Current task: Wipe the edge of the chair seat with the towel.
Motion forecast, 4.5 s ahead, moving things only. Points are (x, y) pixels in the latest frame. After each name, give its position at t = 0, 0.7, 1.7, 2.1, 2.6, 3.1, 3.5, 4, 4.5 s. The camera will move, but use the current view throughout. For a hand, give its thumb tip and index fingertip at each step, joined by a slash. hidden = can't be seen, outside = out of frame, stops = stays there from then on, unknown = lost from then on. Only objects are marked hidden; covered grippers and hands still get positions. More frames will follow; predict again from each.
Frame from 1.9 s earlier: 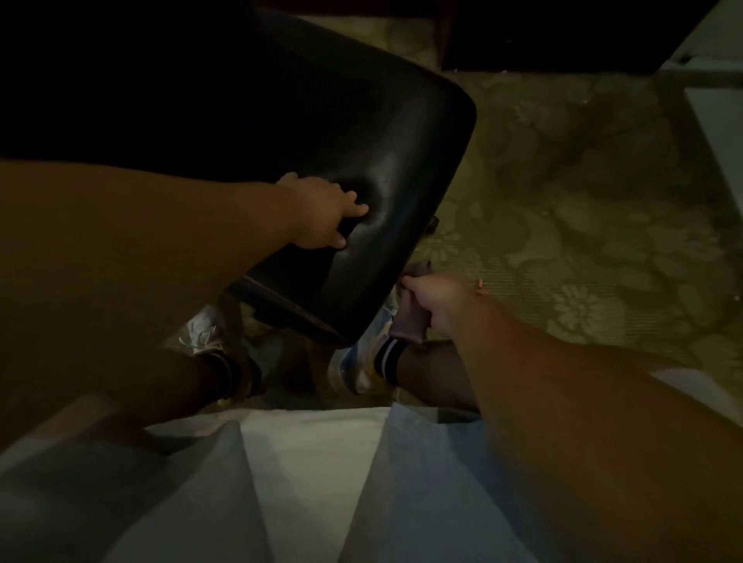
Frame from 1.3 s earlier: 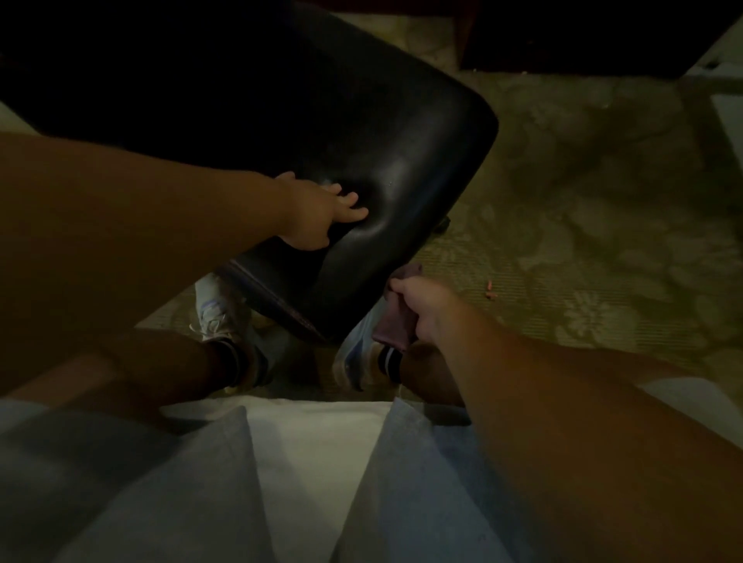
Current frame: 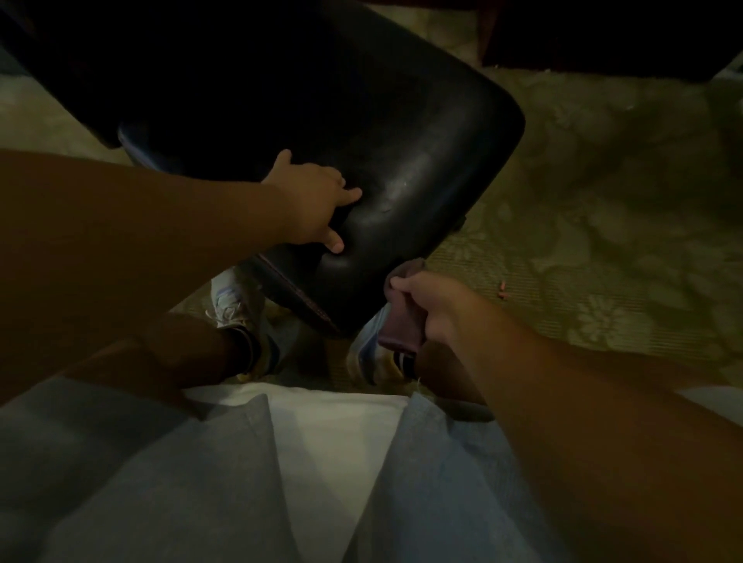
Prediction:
small purple towel: (404, 310) (396, 329) (385, 340) (373, 345) (369, 353) (370, 360) (367, 348) (379, 345) (429, 290)
right hand: (395, 287)/(390, 284) (383, 301)/(387, 297) (369, 313)/(373, 306) (358, 321)/(357, 320) (352, 329)/(350, 328) (354, 345)/(353, 335) (355, 323)/(351, 322) (361, 321)/(374, 315) (429, 262)/(424, 257)

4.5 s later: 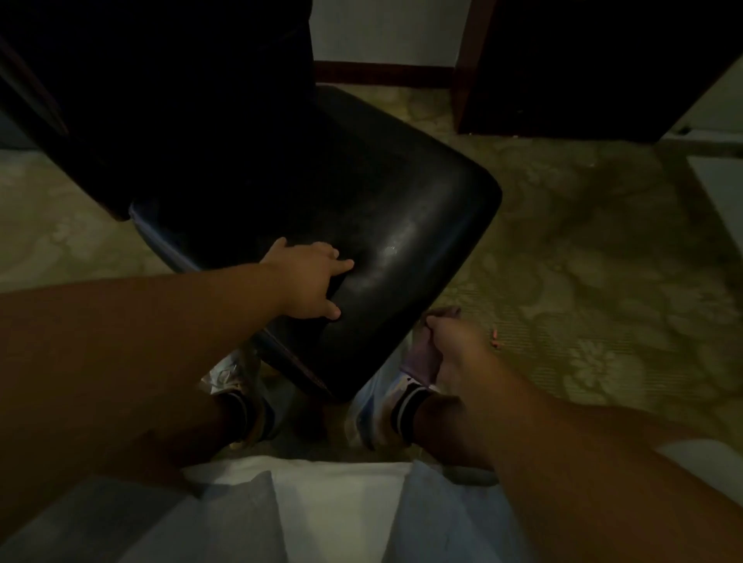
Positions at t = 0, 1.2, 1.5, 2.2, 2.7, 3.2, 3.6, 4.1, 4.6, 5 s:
black leather swivel chair: (279, 192) (317, 169) (327, 175) (337, 166) (358, 159) (355, 154) stops
small purple towel: (425, 349) (484, 283) (485, 262) (494, 240) (496, 216) (485, 210) (490, 198) (487, 206) stops
left hand: (342, 309)/(351, 255) (240, 251)/(248, 248) (271, 220)/(268, 200) (410, 217)/(411, 189) (423, 212)/(429, 189) (426, 206)/(426, 187) stops
right hand: (423, 322)/(419, 317) (473, 248)/(474, 245) (470, 232)/(470, 226) (494, 209)/(494, 206) (498, 184)/(499, 189) (483, 184)/(481, 184) (479, 180)/(476, 177) stops

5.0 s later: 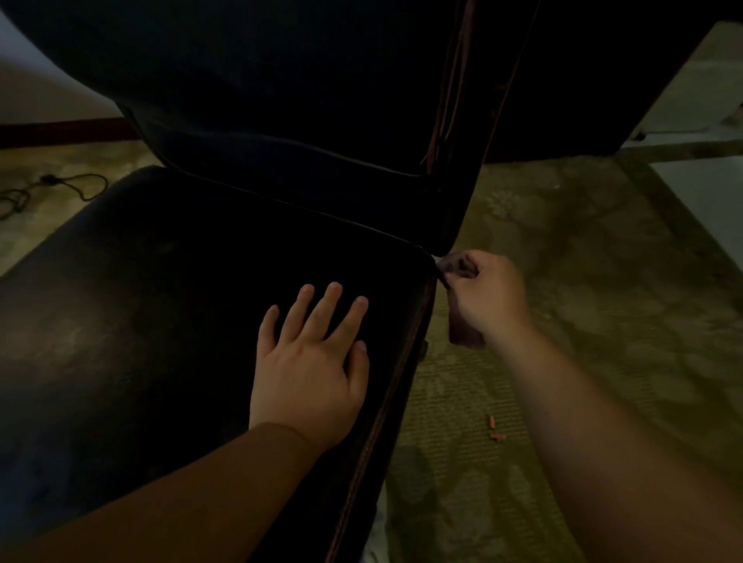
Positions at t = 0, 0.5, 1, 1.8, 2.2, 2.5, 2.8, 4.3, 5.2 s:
small purple towel: (456, 302) (450, 300) (453, 305) (453, 316) (452, 312) (444, 310) (442, 309) (444, 321) (452, 331)
left hand: (361, 341)/(361, 299) (362, 341)/(360, 297) (362, 336)/(360, 293) (364, 335)/(360, 290) (364, 332)/(360, 288) (363, 332)/(359, 288) (364, 331)/(359, 285) (365, 322)/(355, 276) (363, 318)/(353, 276)
right hand: (443, 268)/(436, 264) (436, 266)/(432, 261) (432, 268)/(430, 265) (441, 275)/(443, 298) (432, 270)/(443, 296) (426, 265)/(437, 296) (426, 266)/(434, 294) (419, 275)/(431, 305) (426, 285)/(436, 316)

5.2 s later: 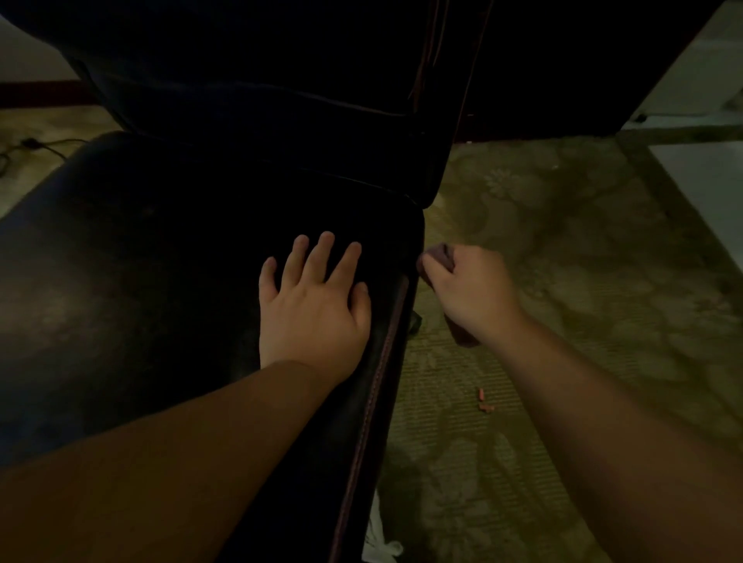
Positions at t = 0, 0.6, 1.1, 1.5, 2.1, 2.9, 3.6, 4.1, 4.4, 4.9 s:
small purple towel: (448, 297) (443, 297) (445, 306) (435, 305) (435, 305) (434, 303) (433, 302) (433, 305) stops
right hand: (424, 251)/(432, 282) (413, 255)/(429, 282) (415, 264)/(432, 291) (402, 260)/(420, 291) (404, 263)/(423, 293) (409, 268)/(404, 265) (401, 276)/(397, 272) (398, 277)/(398, 270) (398, 284)/(395, 277) (402, 279)/(401, 274)

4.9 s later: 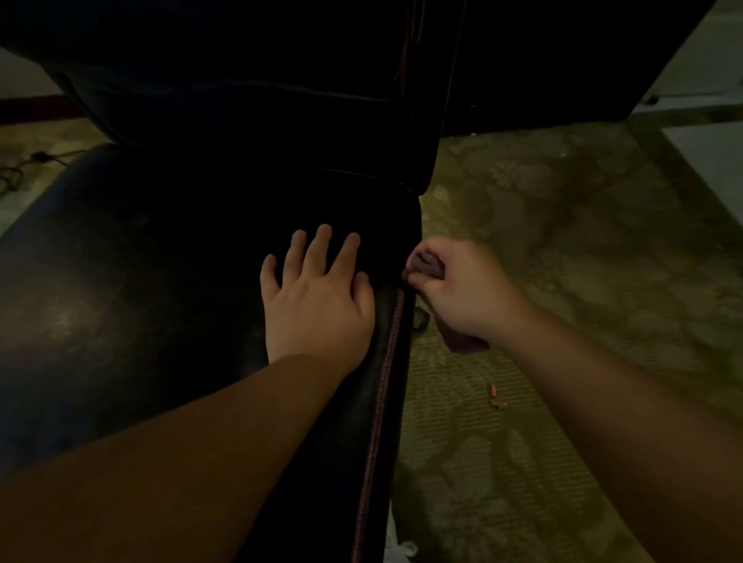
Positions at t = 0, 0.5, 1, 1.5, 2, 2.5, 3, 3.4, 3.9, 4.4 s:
black leather swivel chair: (221, 232) (220, 231) (220, 231) (222, 231) (220, 233) (218, 233) (208, 241) (195, 257) (202, 238) (208, 238)
small purple towel: (442, 303) (439, 306) (443, 313) (439, 314) (435, 316) (440, 313) (452, 319) (459, 363) (432, 318) (431, 311)
left hand: (359, 272)/(348, 231) (361, 271)/(349, 230) (361, 270)/(347, 228) (359, 269)/(346, 228) (359, 267)/(346, 227) (358, 258)/(342, 218) (355, 255)/(346, 223) (358, 318)/(340, 260) stops
right hand: (405, 277)/(404, 272) (402, 278)/(402, 276) (395, 290)/(393, 290) (398, 287)/(397, 285) (397, 286)/(393, 284) (396, 289)/(391, 284) (416, 283)/(428, 275) (422, 318)/(425, 324) (403, 279)/(399, 280) (402, 278)/(401, 277)

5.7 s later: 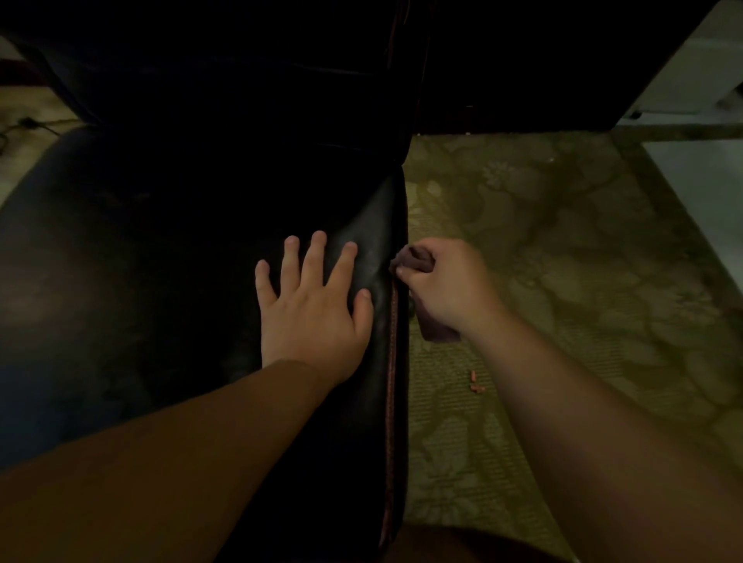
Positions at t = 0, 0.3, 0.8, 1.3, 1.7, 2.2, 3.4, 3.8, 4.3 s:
small purple towel: (423, 297) (423, 296) (426, 302) (436, 311) (429, 311) (429, 313) (431, 320) stops
right hand: (396, 267)/(396, 265) (396, 267)/(396, 269) (395, 275)/(397, 275) (397, 285)/(399, 285) (398, 282)/(406, 291) (395, 285)/(403, 293) (393, 293)/(405, 302) stops

